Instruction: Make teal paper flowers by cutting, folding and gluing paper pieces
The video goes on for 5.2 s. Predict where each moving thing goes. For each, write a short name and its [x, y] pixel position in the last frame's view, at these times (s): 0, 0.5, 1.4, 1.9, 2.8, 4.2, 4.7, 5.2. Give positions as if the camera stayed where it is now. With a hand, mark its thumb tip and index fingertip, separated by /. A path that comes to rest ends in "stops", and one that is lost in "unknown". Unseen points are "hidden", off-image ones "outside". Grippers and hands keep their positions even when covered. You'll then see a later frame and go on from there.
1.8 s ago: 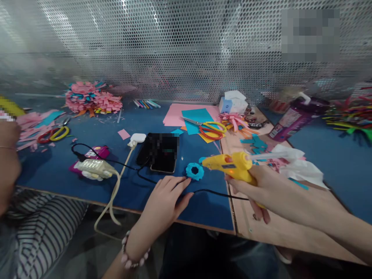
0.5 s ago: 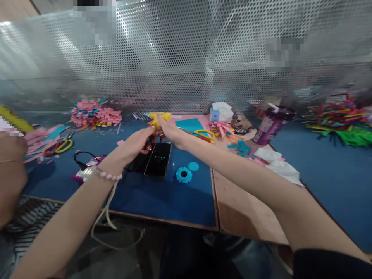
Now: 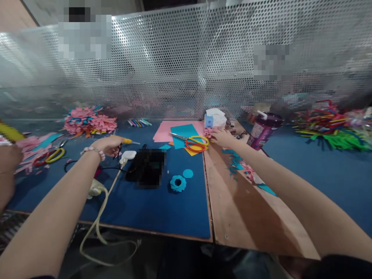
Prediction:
teal paper circle: [188, 174] [188, 174] [188, 174] [204, 193] [181, 167] [179, 179] [178, 182] hidden
pink paper flower: [214, 133] [227, 136] [221, 136] stops
left hand: [132, 137]/[122, 145] [134, 141]/[122, 145] [172, 170]/[173, 171] [180, 161]/[178, 162] [177, 166]/[180, 163] [173, 182]/[179, 173] [176, 193]/[182, 175] [178, 185]/[184, 170]
right hand: [213, 138]/[211, 134] [234, 141]/[229, 137] [192, 175]/[186, 168] [211, 193]/[202, 189] [188, 173]/[180, 171] [185, 187]/[180, 183] [186, 187]/[179, 177] [188, 177]/[180, 172]

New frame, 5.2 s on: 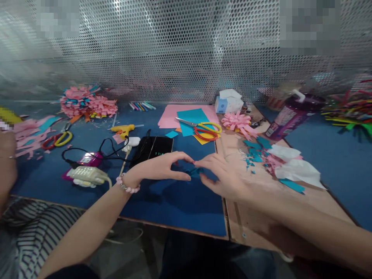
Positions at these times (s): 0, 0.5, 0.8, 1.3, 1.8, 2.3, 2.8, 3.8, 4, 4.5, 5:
teal paper flower: [195, 172] [200, 163] [197, 163] [197, 167] [198, 170] [198, 173] stops
left hand: [191, 180]/[196, 163] [198, 167]/[197, 154] [195, 164]/[196, 150] [187, 165]/[196, 156] [189, 168]/[201, 159] [191, 170]/[198, 168] [193, 171]/[198, 169] stops
right hand: [201, 171]/[193, 165] [204, 158]/[203, 148] [202, 161]/[201, 152] [205, 171]/[200, 164] [207, 172]/[201, 169] [208, 173]/[203, 170] [208, 175]/[205, 172] [209, 177]/[208, 177] [208, 177]/[208, 177] [209, 176]/[206, 174] [207, 177]/[204, 172]

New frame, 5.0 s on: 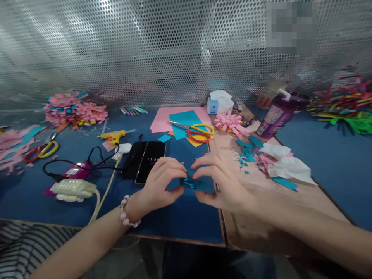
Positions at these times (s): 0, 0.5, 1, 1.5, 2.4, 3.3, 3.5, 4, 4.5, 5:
teal paper flower: [191, 181] [190, 182] [191, 182] [200, 187] [200, 194] [201, 198] [201, 197] [200, 195] [200, 190] [201, 192]
left hand: [183, 179]/[188, 178] [183, 180]/[190, 178] [181, 179]/[188, 171] [190, 186]/[197, 180] [189, 190]/[197, 187] [195, 197]/[200, 193] [194, 196]/[198, 191] [191, 190]/[197, 187] [189, 187]/[197, 184] [193, 191]/[199, 186]
right hand: [199, 183]/[195, 179] [196, 183]/[194, 180] [197, 183]/[192, 176] [211, 186]/[207, 187] [203, 192]/[201, 187] [209, 196]/[205, 194] [207, 195]/[204, 191] [205, 193]/[202, 186] [206, 191]/[203, 185] [210, 191]/[205, 190]

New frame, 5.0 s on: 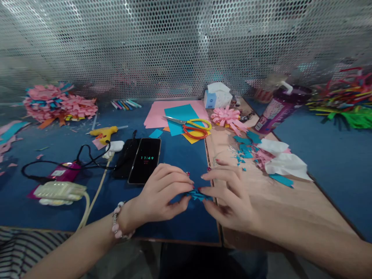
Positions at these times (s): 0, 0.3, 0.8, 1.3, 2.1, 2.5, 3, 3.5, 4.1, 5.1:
teal paper flower: [197, 195] [197, 196] [196, 194] [196, 190] stops
left hand: [188, 194]/[195, 189] [188, 194]/[195, 192] [185, 188]/[194, 185] [186, 188]/[194, 185] [188, 187]/[194, 181] [185, 184]/[193, 181] [185, 184]/[194, 180] [185, 183]/[193, 178] [185, 182]/[194, 180] [187, 188]/[194, 185]
right hand: [207, 193]/[202, 193] [207, 193]/[203, 196] [200, 193]/[197, 185] [203, 188]/[199, 187] [205, 183]/[200, 182] [200, 187]/[196, 172] [203, 187]/[196, 182] [204, 185]/[197, 183] [206, 187]/[198, 186] [206, 189]/[200, 190]

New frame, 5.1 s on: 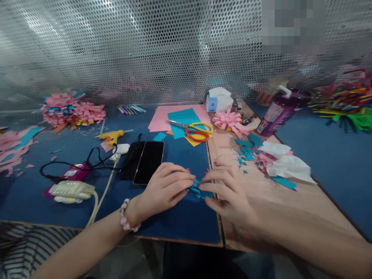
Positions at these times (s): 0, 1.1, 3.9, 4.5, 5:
teal paper flower: [198, 190] [193, 183] [190, 174] stops
red and yellow scissors: [193, 129] [193, 129] [229, 142] [245, 132] [248, 130]
teal paper sheet: [184, 119] [184, 119] [184, 119] [184, 119] [192, 119]
left hand: [188, 188]/[195, 184] [192, 176]/[187, 182] [186, 130]/[175, 121] [187, 129]/[178, 122] [182, 124]/[176, 114]
right hand: [207, 189]/[200, 189] [195, 177]/[195, 177] [227, 144]/[228, 145] [234, 139]/[231, 143] [242, 134]/[235, 142]

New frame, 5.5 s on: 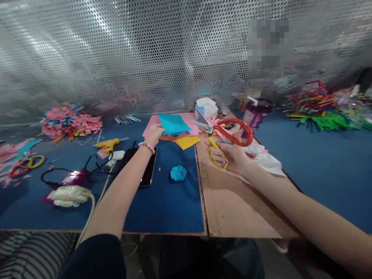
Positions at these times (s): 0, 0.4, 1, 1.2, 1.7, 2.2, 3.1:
red and yellow scissors: [220, 135] [216, 137] [214, 141] [214, 140] [207, 144] [188, 138] [188, 138]
teal paper sheet: [174, 123] [164, 122] [177, 122] stops
small teal paper piece: [167, 133] hidden hidden hidden [152, 129] [151, 132] [192, 154]
left hand: [166, 125]/[165, 124] [160, 125]/[160, 126] [177, 135]/[174, 120] [175, 133]/[175, 120] [155, 127]/[156, 126] [156, 134]/[156, 129] [189, 158]/[188, 158]
right hand: [218, 140]/[210, 144] [223, 136]/[209, 147] [221, 138]/[205, 149] [220, 141]/[206, 147] [204, 148]/[206, 146] [192, 145]/[192, 141] [191, 156]/[192, 159]

